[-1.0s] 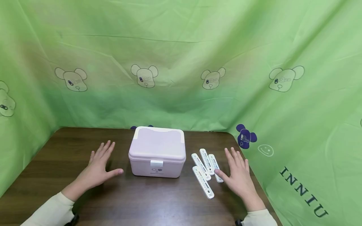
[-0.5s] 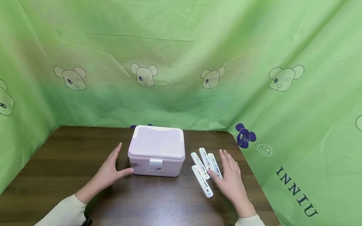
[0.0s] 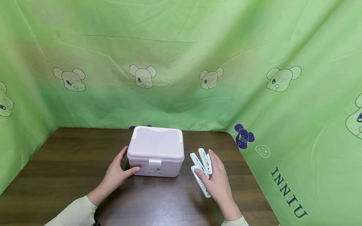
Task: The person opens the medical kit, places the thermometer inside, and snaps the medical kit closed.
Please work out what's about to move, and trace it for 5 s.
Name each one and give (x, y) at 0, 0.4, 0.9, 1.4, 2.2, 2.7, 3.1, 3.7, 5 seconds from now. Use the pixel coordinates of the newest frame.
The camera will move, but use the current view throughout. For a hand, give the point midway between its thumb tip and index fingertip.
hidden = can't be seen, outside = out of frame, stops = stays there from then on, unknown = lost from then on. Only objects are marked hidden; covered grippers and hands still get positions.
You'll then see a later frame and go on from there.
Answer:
left hand: (142, 156) (144, 155) (148, 155) (148, 155) (149, 156) stops
right hand: (212, 159) (204, 159) (194, 159) (177, 164) (171, 164) (173, 161) (174, 161) (175, 160) (177, 171)

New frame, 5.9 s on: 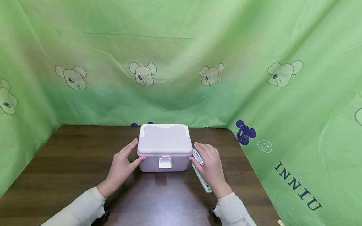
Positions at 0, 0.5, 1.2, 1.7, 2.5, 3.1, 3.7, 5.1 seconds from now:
left hand: (151, 149) (151, 151) (148, 142) (149, 123) (153, 114) (153, 123) (153, 127) (152, 154)
right hand: (200, 151) (198, 151) (199, 144) (200, 125) (195, 116) (193, 125) (193, 129) (225, 159)

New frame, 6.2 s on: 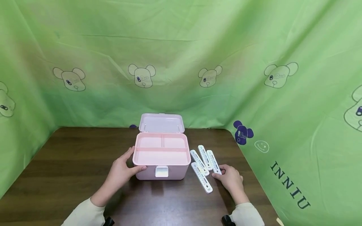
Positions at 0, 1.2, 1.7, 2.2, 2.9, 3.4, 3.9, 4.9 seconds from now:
thermometer in white case: (214, 163) (217, 142) (204, 137) (185, 147) (175, 154) (169, 157) (158, 158) (153, 160)
right hand: (226, 171) (235, 145) (224, 137) (205, 144) (193, 150) (191, 153) (180, 155) (176, 159)

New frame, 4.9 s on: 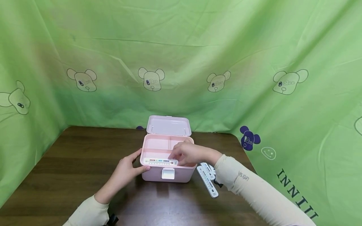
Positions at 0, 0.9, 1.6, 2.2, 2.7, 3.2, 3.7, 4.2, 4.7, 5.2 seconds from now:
right hand: (183, 162) (184, 161) (199, 149) (217, 162) (223, 174) (223, 181) (222, 187) (220, 192) (219, 190) (224, 186)

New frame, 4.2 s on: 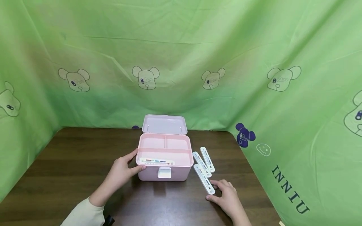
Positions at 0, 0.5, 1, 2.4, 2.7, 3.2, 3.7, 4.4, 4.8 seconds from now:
thermometer in white case: (204, 179) (204, 179) (205, 177) (203, 154) (196, 152) (192, 153) (193, 157) (187, 151) (181, 150)
right hand: (217, 189) (216, 187) (221, 183) (221, 155) (215, 152) (210, 152) (213, 154) (208, 150) (201, 147)

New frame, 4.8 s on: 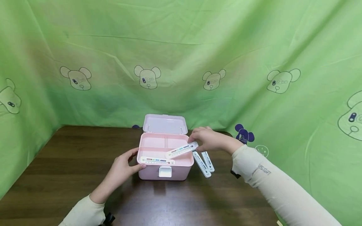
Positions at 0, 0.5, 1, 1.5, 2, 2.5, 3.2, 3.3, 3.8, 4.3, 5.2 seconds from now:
thermometer in white case: (182, 150) (171, 151) (165, 152) (160, 154) stops
right hand: (202, 147) (192, 149) (187, 152) (183, 155) (181, 154) (182, 154) (190, 144) (194, 142) (211, 143) (223, 150) (226, 162)

